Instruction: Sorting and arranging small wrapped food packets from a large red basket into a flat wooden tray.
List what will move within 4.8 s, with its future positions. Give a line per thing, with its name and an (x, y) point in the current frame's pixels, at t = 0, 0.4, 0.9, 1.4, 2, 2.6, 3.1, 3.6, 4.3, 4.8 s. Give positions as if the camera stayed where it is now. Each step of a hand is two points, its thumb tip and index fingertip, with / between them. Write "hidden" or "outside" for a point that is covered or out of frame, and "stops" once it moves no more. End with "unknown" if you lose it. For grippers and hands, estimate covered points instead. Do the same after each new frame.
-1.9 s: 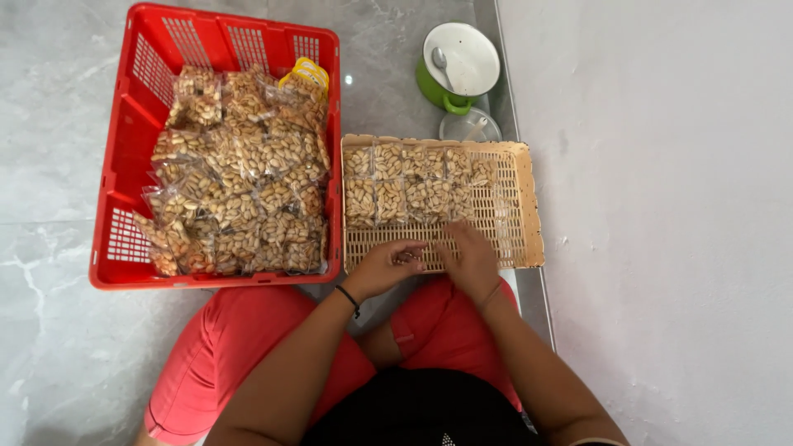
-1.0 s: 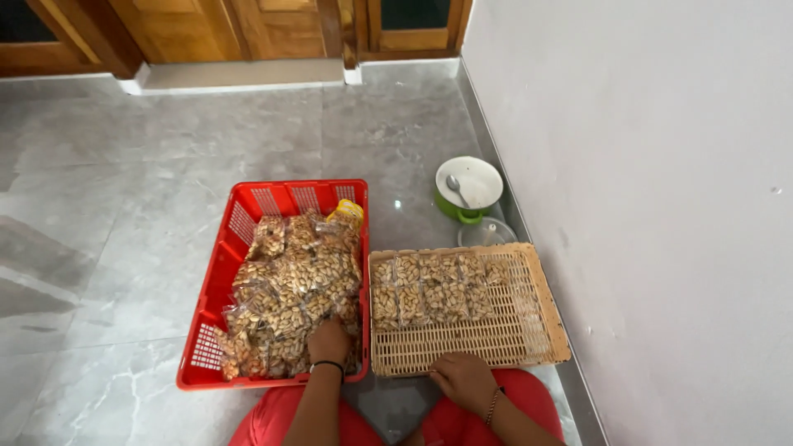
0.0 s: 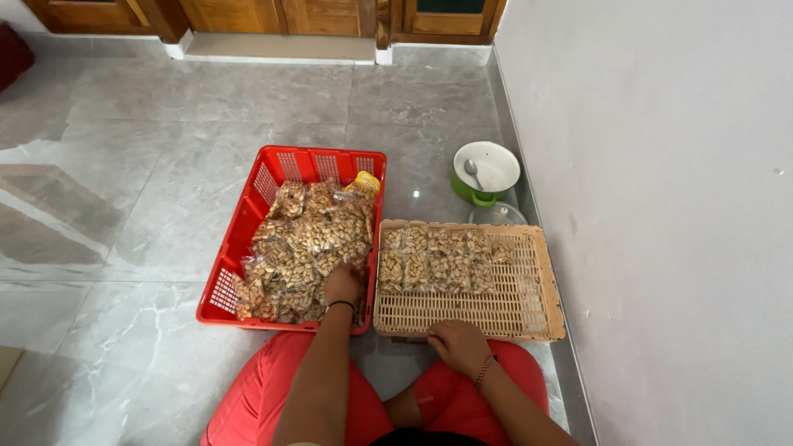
wrapped peanut candy packet: (358, 269) (382, 261) (435, 299) (422, 330) (493, 275) (480, 274) stops
wrapped peanut candy packet: hidden hidden hidden hidden hidden hidden hidden hidden (340, 279) (432, 310)
left hand: (353, 276)/(357, 277) (376, 268)/(377, 265) (432, 311)/(429, 296) (425, 324)/(422, 322) (413, 319)/(414, 312) (411, 319)/(413, 314) (348, 288)/(346, 280) (348, 309)/(349, 290) (349, 288)/(342, 278) (425, 311)/(428, 291)
right hand: (429, 339)/(428, 336) (440, 317)/(437, 302) (447, 311)/(445, 308) (429, 333)/(427, 325) (504, 276)/(508, 275) (482, 285)/(489, 275) (431, 330)/(432, 332) (431, 330)/(430, 332) (436, 323)/(433, 320) (447, 309)/(440, 291)

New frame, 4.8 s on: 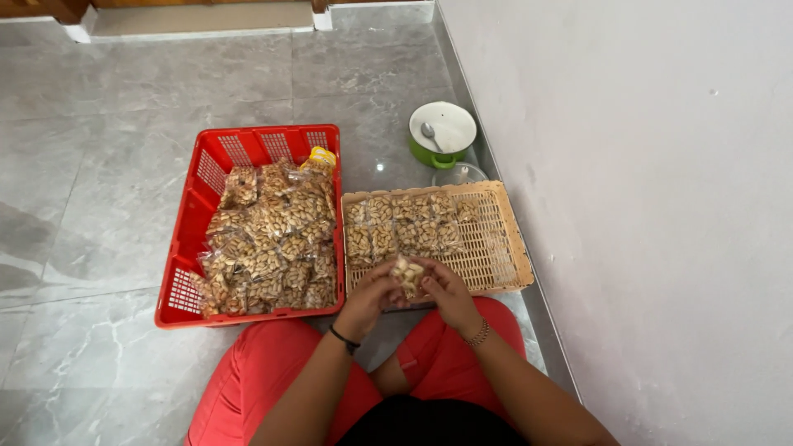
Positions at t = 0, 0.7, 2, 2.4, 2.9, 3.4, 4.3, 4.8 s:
wrapped peanut candy packet: (408, 278) (417, 269) (471, 223) stops
wrapped peanut candy packet: hidden hidden hidden hidden hidden hidden (379, 257) (400, 265)
left hand: (401, 279)/(402, 259) (417, 281)/(408, 255) (405, 288)/(407, 278) (407, 292)/(408, 283) (357, 257)/(355, 248) (308, 277)/(295, 273) (368, 261)/(371, 247) (402, 274)/(397, 280)
right hand: (422, 274)/(413, 257) (426, 276)/(426, 270) (471, 232)/(476, 221) (471, 233)/(476, 243) (425, 287)/(427, 274) (418, 310)/(415, 296) (409, 280)/(402, 268) (408, 281)/(412, 279)

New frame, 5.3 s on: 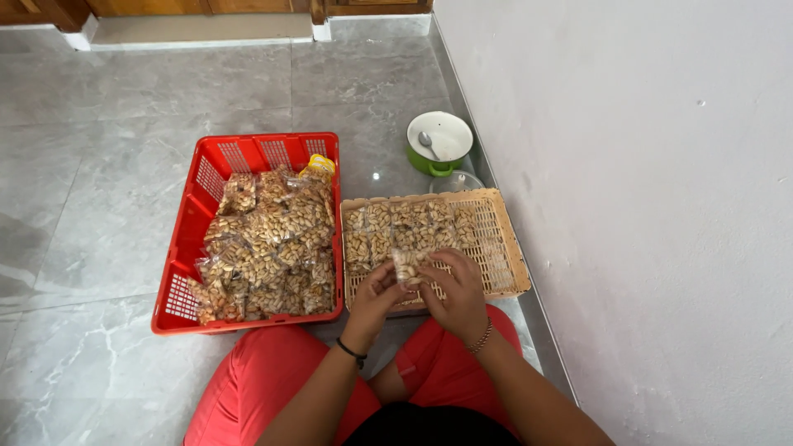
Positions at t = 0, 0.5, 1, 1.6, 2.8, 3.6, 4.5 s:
wrapped peanut candy packet: (410, 266) (406, 277) (445, 245) (467, 222) stops
left hand: (408, 285)/(405, 260) (398, 283)/(397, 271) (401, 285)/(397, 268) (402, 292)/(406, 286) (318, 292)/(318, 297) (390, 279)/(382, 269) (397, 289)/(392, 278)
right hand: (422, 282)/(419, 270) (419, 287)/(416, 276) (453, 255)/(453, 255) (467, 231)/(473, 231) (421, 312)/(418, 303) (397, 286)/(397, 281) (408, 292)/(408, 289)

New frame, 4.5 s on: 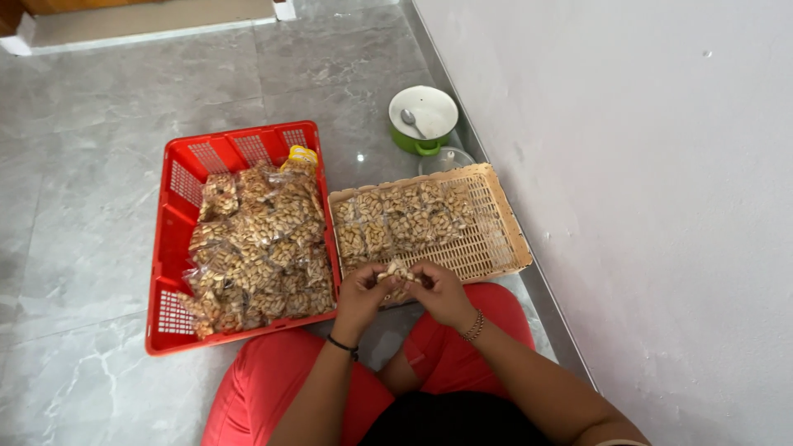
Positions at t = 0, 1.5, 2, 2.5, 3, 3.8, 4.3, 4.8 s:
wrapped peanut candy packet: (396, 274) (463, 213) (463, 213) (463, 213) (463, 213) (463, 213) (460, 207) (457, 201)
wrapped peanut candy packet: hidden hidden hidden (301, 262) (374, 265) (448, 237) (453, 201) (416, 265)
left hand: (396, 279)/(388, 269) (302, 291)/(301, 293) (298, 291)/(301, 295) (315, 264)/(290, 262) (377, 260)/(371, 257) (388, 271)/(377, 256) (255, 280)/(246, 274) (272, 275)/(267, 269)
right hand: (407, 281)/(407, 278) (423, 287)/(419, 286) (423, 286)/(418, 285) (426, 282)/(419, 271) (430, 278)/(424, 273) (448, 243)/(448, 240) (461, 194)/(464, 200) (468, 199)/(465, 193)

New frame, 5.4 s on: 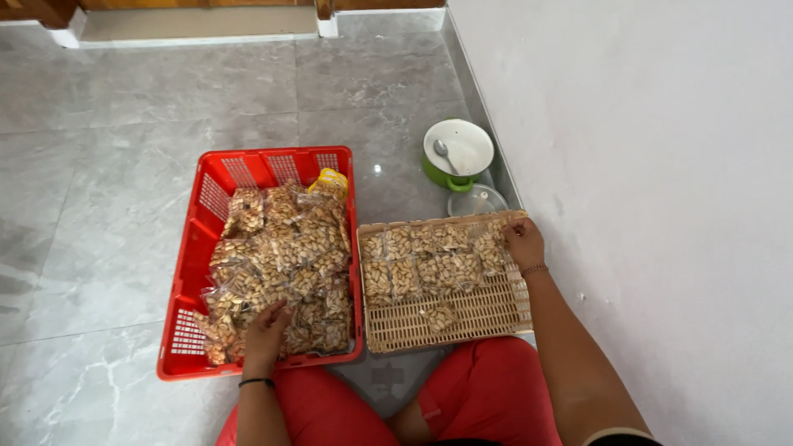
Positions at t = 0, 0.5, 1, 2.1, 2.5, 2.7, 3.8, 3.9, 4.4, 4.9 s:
wrapped peanut candy packet: (488, 250) (488, 250) (488, 250) (488, 250) (488, 250) (488, 250) (488, 250) (488, 250) (488, 250) (495, 267)
wrapped peanut candy packet: (499, 232) (503, 264) (515, 300) (509, 321) (506, 319) (506, 319) (505, 315) (519, 316) (536, 308) (536, 308)
left hand: (289, 309)/(287, 300) (290, 312)/(287, 303) (296, 317)/(288, 306) (301, 318)/(292, 307) stops
right hand: (504, 228)/(507, 228) (517, 263)/(510, 248) (513, 308)/(511, 304) (510, 327)/(513, 323) (509, 324)/(511, 319) (514, 323)/(516, 320) (505, 304)/(499, 299) (519, 303)/(521, 305) (535, 284)/(541, 275) (498, 282)/(491, 258)

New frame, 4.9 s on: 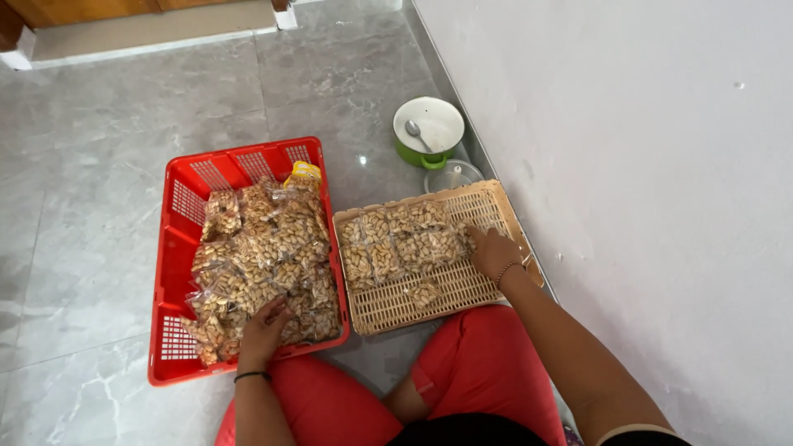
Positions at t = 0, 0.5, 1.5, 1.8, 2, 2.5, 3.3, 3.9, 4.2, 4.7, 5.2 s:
wrapped peanut candy packet: (467, 234) (461, 220) (460, 218) (460, 218) (460, 218) (460, 218) (460, 218) hidden hidden hidden hidden
wrapped peanut candy packet: hidden hidden (259, 283) (309, 265) (374, 273) (423, 290) (443, 258) (450, 215) (456, 217) stops
left hand: (288, 310)/(284, 299) (288, 313)/(284, 301) (286, 277)/(282, 267) (297, 270)/(293, 294) (359, 278)/(363, 276) (414, 287)/(413, 277) (389, 295)/(384, 281) (279, 282)/(277, 276) (294, 294)/(284, 283) (312, 317)/(313, 326) (319, 305)/(312, 307)
right hand: (476, 250)/(467, 228) (467, 217)/(474, 211) (444, 333)/(439, 329) (443, 328)/(436, 321) (430, 306)/(422, 290) (443, 293)/(433, 295) (455, 260)/(456, 257) (448, 212)/(447, 212) (436, 255)/(433, 244) (432, 312)/(426, 308) (433, 311)/(427, 306)

